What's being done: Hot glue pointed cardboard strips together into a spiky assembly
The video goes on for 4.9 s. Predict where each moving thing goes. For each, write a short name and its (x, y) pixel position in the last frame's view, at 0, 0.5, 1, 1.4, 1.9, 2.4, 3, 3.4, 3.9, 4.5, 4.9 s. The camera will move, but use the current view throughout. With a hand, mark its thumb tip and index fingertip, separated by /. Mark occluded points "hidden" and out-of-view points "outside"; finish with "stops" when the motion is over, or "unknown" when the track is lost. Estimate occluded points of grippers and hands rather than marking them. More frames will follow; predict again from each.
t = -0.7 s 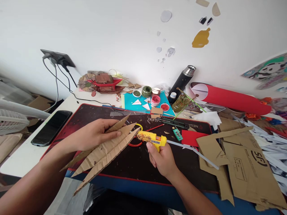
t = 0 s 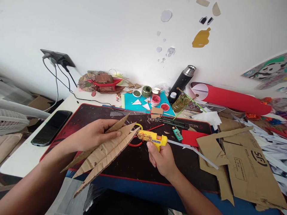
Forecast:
pointed cardboard strip assembly: (106, 152) (107, 152) (106, 152) (104, 151) (104, 151) (102, 153) (110, 134) (115, 139) (117, 140) stops
yellow hot glue gun: (152, 138) (152, 139) (151, 139) (150, 139) (150, 139) (149, 141) (153, 136) (146, 134) (144, 133) stops
left hand: (124, 134)/(124, 133) (123, 134)/(123, 133) (123, 133)/(126, 129) (122, 133)/(124, 132) (123, 132)/(124, 131) (120, 135)/(124, 131) (116, 120)/(117, 116) (119, 126)/(120, 121) (117, 127)/(118, 119) (119, 129)/(120, 117) (119, 129)/(120, 116)
right hand: (147, 141)/(152, 155) (147, 141)/(150, 154) (145, 142)/(150, 155) (145, 142)/(152, 159) (144, 143)/(151, 159) (143, 145)/(149, 158) (148, 140)/(145, 146) (140, 139)/(141, 149) (137, 138)/(136, 141) (137, 137)/(133, 134) (136, 138)/(134, 137)

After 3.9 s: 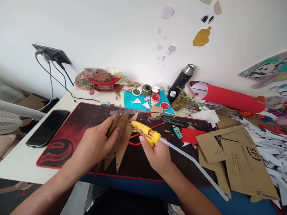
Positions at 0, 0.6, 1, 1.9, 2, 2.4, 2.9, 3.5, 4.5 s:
pointed cardboard strip assembly: (118, 139) (120, 142) (120, 141) (119, 141) (119, 141) (117, 141) (136, 154) (146, 164) (128, 135)
yellow hot glue gun: (146, 131) (146, 130) (145, 131) (144, 132) (144, 132) (147, 129) (159, 122) (162, 118) (150, 130)
left hand: (119, 126)/(119, 118) (121, 128)/(121, 116) (121, 128)/(121, 115) (119, 128)/(118, 115) (118, 129)/(118, 116) (119, 125)/(119, 114) (140, 138)/(142, 138) (152, 146)/(156, 137) (127, 121)/(127, 114)
right hand: (140, 137)/(137, 140) (139, 136)/(135, 133) (139, 137)/(135, 136) (138, 136)/(135, 136) (138, 137)/(135, 136) (142, 134)/(140, 143) (159, 123)/(145, 126) (165, 118)/(148, 119) (146, 135)/(143, 141)

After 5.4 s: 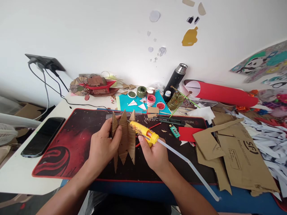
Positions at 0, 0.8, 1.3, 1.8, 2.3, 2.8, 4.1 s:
pointed cardboard strip assembly: (124, 138) (123, 138) (123, 139) (122, 141) (117, 137) (106, 138) (129, 135)
yellow hot glue gun: (145, 132) (144, 133) (144, 133) (142, 134) (146, 129) (150, 125) (149, 133)
left hand: (119, 126)/(120, 117) (119, 126)/(119, 118) (119, 126)/(119, 118) (119, 126)/(118, 118) (114, 123)/(113, 116) (105, 118)/(106, 114) (135, 117)/(133, 119)

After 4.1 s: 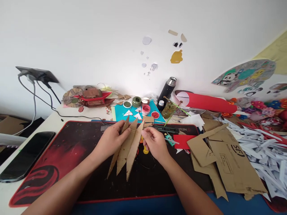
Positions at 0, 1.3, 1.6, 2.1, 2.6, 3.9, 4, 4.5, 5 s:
pointed cardboard strip assembly: (126, 147) (128, 147) (129, 150) (131, 152) stops
left hand: (131, 128)/(130, 130) (130, 127)/(129, 130) (131, 128)/(130, 131) (132, 129)/(132, 133) (133, 130)/(133, 132) (133, 130)/(135, 131) (133, 131)/(135, 131) (133, 130)/(135, 131) (134, 128)/(137, 125)
right hand: (141, 130)/(141, 135) (136, 127)/(136, 131) (136, 128)/(137, 133) (137, 128)/(139, 134) (137, 128)/(139, 134) (139, 127)/(141, 133) stops

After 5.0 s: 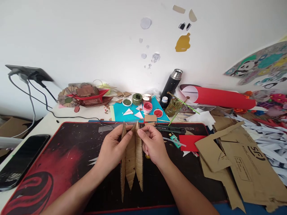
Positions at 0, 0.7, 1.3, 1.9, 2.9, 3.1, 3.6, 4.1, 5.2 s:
pointed cardboard strip assembly: (130, 158) (130, 159) (129, 159) (129, 159) (137, 164) (136, 161) (138, 162) (136, 156) (134, 150)
left hand: (134, 130)/(137, 127) (134, 132)/(137, 124) (134, 132)/(137, 124) (135, 133)/(138, 125) (132, 160)/(145, 147) (132, 160)/(146, 147) (134, 159)/(146, 149) (132, 149)/(141, 136) (130, 148)/(135, 147)
right hand: (138, 129)/(141, 135) (138, 130)/(141, 136) (138, 130)/(141, 136) (137, 130)/(141, 136) (140, 146)/(137, 147) (139, 146)/(135, 146) (137, 148)/(133, 147) (136, 142)/(132, 150) (141, 145)/(138, 143)

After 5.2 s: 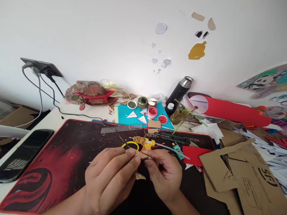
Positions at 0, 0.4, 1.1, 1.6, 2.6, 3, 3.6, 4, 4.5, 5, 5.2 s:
pointed cardboard strip assembly: (137, 162) (136, 166) (131, 168) (134, 167) (135, 169) (135, 169) (134, 176) (137, 169) (135, 193) (138, 195) (136, 192)
left hand: (133, 160)/(139, 160) (130, 161)/(135, 162) (122, 170)/(127, 173) (127, 165)/(135, 167) (133, 160)/(142, 163) (137, 161)/(143, 163) (139, 160)/(148, 161) (139, 159)/(158, 153) (149, 154)/(150, 146) (147, 149)/(143, 141) (145, 146)/(141, 141)
right hand: (144, 157)/(142, 154) (141, 165)/(142, 165) (141, 172)/(141, 168) (147, 169)/(143, 166) (145, 169)/(143, 167) (144, 168)/(143, 168) (144, 165)/(143, 167) (151, 156)/(150, 157) (153, 153)/(152, 153) (148, 148)/(148, 151) (146, 148)/(146, 151)

